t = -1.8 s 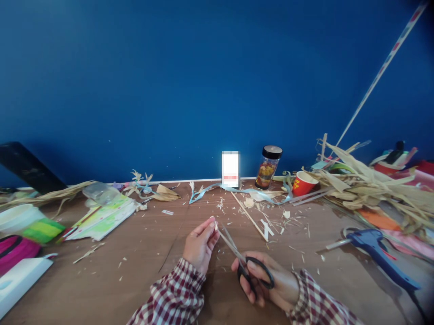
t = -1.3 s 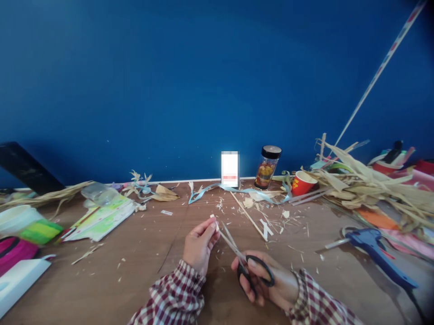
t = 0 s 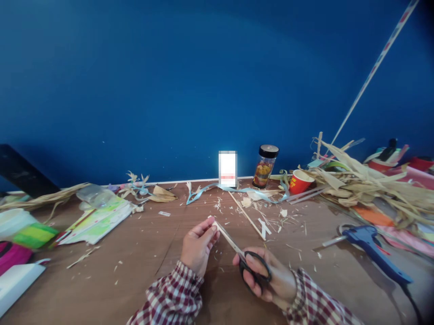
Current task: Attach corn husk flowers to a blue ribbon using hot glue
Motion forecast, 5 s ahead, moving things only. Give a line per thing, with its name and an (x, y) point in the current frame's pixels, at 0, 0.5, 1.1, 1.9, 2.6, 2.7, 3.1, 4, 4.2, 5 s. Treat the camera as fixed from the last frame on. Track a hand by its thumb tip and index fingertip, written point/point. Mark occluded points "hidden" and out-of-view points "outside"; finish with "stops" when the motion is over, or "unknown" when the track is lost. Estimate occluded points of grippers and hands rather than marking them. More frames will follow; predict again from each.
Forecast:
black-handled scissors: (243, 257) (244, 258) (244, 250) (244, 261) (244, 259) (244, 259) (244, 258) (244, 275) (257, 280) (257, 280)
small corn husk strip: (216, 226) (215, 225) (209, 220) (213, 223) (215, 223) (216, 223) (216, 223) (223, 226) (241, 242) (243, 246)
left hand: (216, 227)/(213, 219) (216, 227)/(214, 219) (209, 223)/(206, 214) (211, 225)/(210, 216) (214, 225)/(211, 216) (215, 226)/(212, 217) (216, 225)/(212, 217) (223, 229)/(219, 223) (242, 249)/(239, 240) (243, 250)/(242, 242)
right hand: (246, 252)/(235, 262) (246, 253)/(234, 263) (243, 261)/(242, 249) (246, 258)/(235, 263) (247, 256)/(235, 262) (247, 256)/(235, 261) (244, 256)/(237, 261) (248, 282)/(241, 270) (244, 248)/(244, 248) (247, 244)/(247, 249)

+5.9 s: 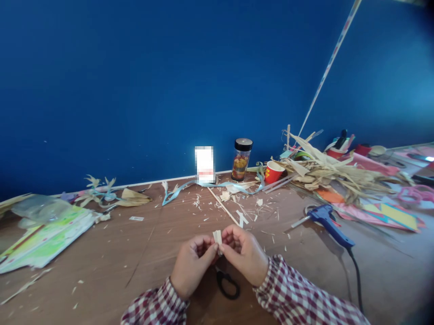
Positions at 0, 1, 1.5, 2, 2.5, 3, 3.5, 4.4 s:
small corn husk strip: (216, 238) (208, 238) (208, 233) (231, 226) stops
small corn husk strip: (220, 238) (227, 236) (231, 234) stops
left hand: (220, 245)/(220, 250) (212, 239)/(207, 243) (209, 235)/(206, 233) (213, 239)/(213, 231) (207, 241)/(208, 230) (207, 238)/(210, 223) (207, 240)/(206, 222) (209, 240)/(209, 225)
right hand: (221, 245)/(221, 242) (229, 240)/(228, 233) (243, 219)/(237, 214) (233, 225)/(228, 225) (215, 248)/(211, 243) (216, 250)/(213, 250) (219, 248)/(214, 252) (214, 255)/(213, 258)

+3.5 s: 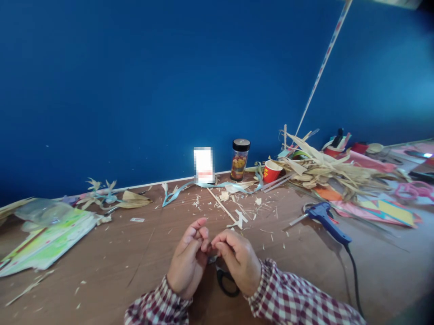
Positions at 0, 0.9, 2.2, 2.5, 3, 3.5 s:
left hand: (206, 239)/(205, 221) (209, 238)/(208, 224) (207, 239)/(207, 225) (209, 238)/(209, 232) (209, 238)/(210, 230) (205, 239)/(203, 217)
right hand: (219, 246)/(214, 250) (214, 253)/(212, 255) (219, 247)/(217, 251) (217, 246)/(213, 242) (220, 244)/(218, 248) (210, 256)/(209, 250)

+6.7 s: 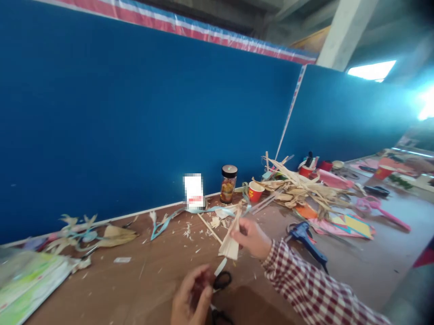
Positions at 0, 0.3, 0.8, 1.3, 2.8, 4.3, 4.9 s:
wide tapered corn husk: (231, 238) (203, 279) (207, 274) (198, 267) (204, 275) (189, 263) (198, 262)
left hand: (209, 287)/(210, 270) (199, 271)/(202, 267) (199, 271)/(202, 275) (193, 269)/(195, 271) (196, 276)/(196, 270) (192, 267)/(190, 264) (198, 271)/(198, 265)
right hand: (232, 233)/(232, 235) (203, 271)/(201, 273) (210, 260)/(213, 269) (203, 271)/(205, 274) (207, 266)/(204, 273) (228, 238)/(228, 235) (206, 271)/(211, 266)

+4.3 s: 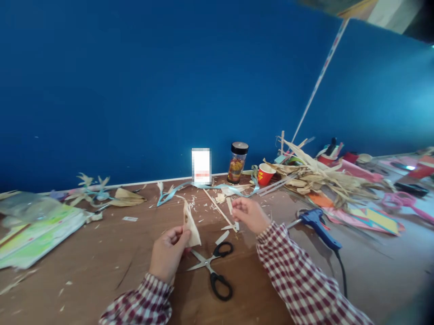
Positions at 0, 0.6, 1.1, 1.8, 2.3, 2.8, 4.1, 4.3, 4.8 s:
wide tapered corn husk: (191, 227) (199, 227) (199, 229) (196, 227) (199, 229) (209, 235) (211, 231) (212, 230) (203, 227)
left hand: (193, 230)/(192, 229) (199, 234)/(200, 230) (201, 234)/(201, 232) (200, 235)/(198, 235) (206, 239)/(203, 233) (211, 243)/(204, 228) (209, 239)/(208, 237) (208, 239)/(206, 242) (198, 232)/(197, 235)
right hand: (232, 210)/(232, 207) (208, 236)/(212, 233) (206, 240)/(212, 234) (206, 238)/(211, 234) (203, 237)/(203, 235) (207, 237)/(204, 237) (209, 231)/(205, 233) (210, 228)/(207, 230) (218, 216)/(211, 225)

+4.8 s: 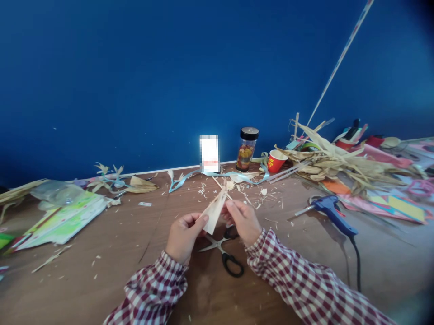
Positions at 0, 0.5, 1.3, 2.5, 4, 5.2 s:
black-handled scissors: (225, 250) (224, 250) (224, 224) stops
wide tapered corn husk: (214, 212) (197, 202) (192, 199) (205, 210) stops
left hand: (209, 217)/(208, 219) (195, 208)/(193, 210) (187, 205)/(187, 208) (200, 212)/(200, 218) (201, 213)/(196, 221) (199, 212)/(194, 220)
right hand: (228, 202)/(221, 210) (229, 261)/(230, 251) (221, 228)/(216, 214) (222, 236)/(218, 228) stops

